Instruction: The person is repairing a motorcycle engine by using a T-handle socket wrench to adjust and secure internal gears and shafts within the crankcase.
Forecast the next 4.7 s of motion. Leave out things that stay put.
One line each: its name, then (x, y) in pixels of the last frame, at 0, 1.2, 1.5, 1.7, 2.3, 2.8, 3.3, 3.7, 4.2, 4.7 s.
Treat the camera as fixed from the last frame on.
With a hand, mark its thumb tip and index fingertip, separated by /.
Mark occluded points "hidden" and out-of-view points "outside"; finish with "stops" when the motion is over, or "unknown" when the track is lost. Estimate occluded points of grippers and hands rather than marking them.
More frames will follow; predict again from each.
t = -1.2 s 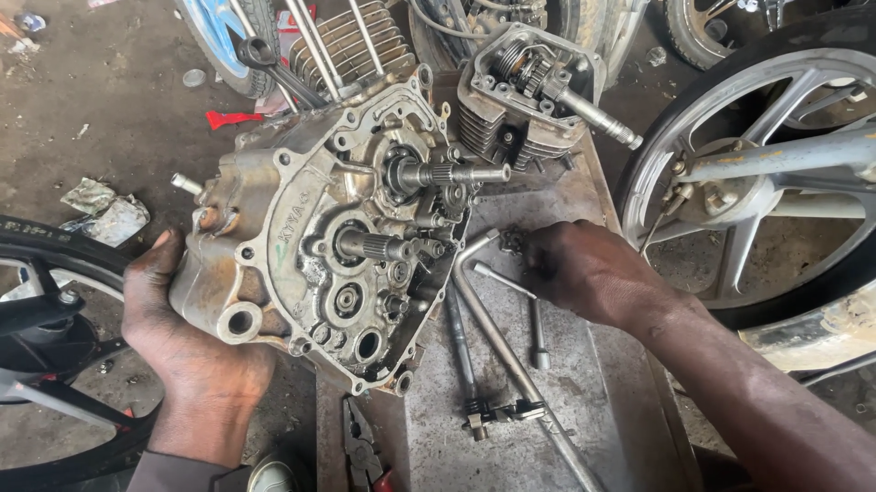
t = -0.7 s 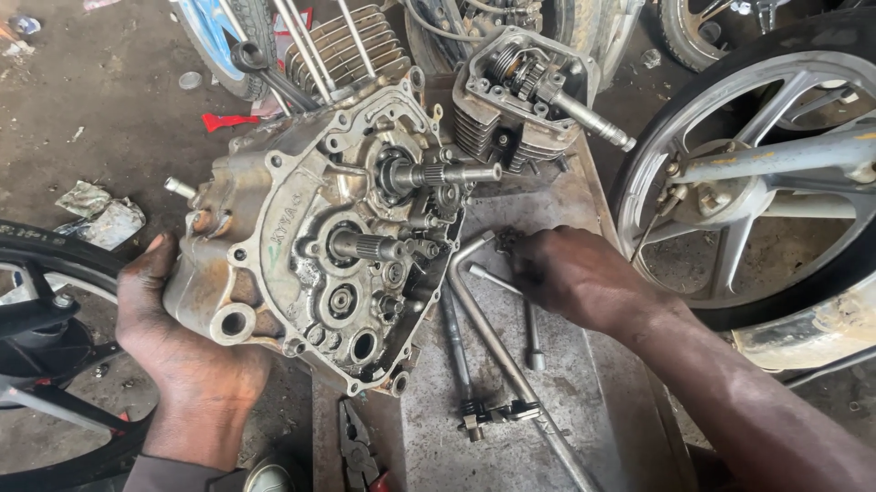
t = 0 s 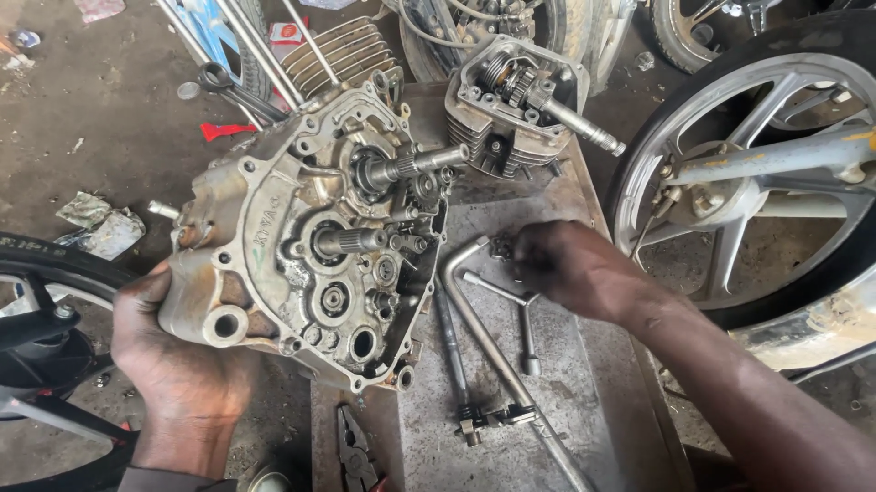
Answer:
engine crankcase with shafts: (312, 239) (320, 246) (314, 242) (313, 243) (314, 255) (317, 262) (319, 260) (316, 261) (312, 253) (298, 253)
left hand: (159, 273)/(193, 245) (165, 286)/(203, 262) (166, 282)/(197, 268) (163, 282)/(191, 262) (166, 280)/(199, 260) (180, 261)/(225, 236) (179, 257)/(223, 234) (176, 258)/(230, 234) (179, 280)/(219, 247) (172, 285)/(212, 248)
right hand: (517, 274)/(519, 280) (535, 254)/(540, 252) (532, 255)/(532, 248) (524, 244)/(522, 241) (472, 271)/(465, 277) (473, 335)/(485, 344) (477, 348)/(479, 342) (468, 262)/(461, 234) (459, 235)/(450, 184) (401, 308)/(404, 227)

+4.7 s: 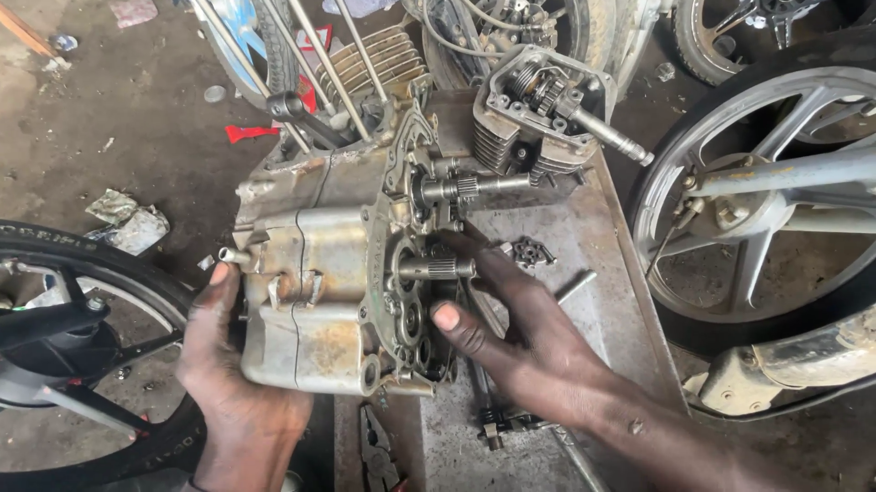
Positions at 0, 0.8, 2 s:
dark gear shift shaft with lever arm: (485, 402) (506, 333) (567, 199)
left hand: (223, 282)/(258, 248) (219, 280)/(245, 259) (220, 287)/(248, 264)
right hand: (445, 311)/(442, 233) (534, 385)/(519, 387) (461, 302)/(459, 219)

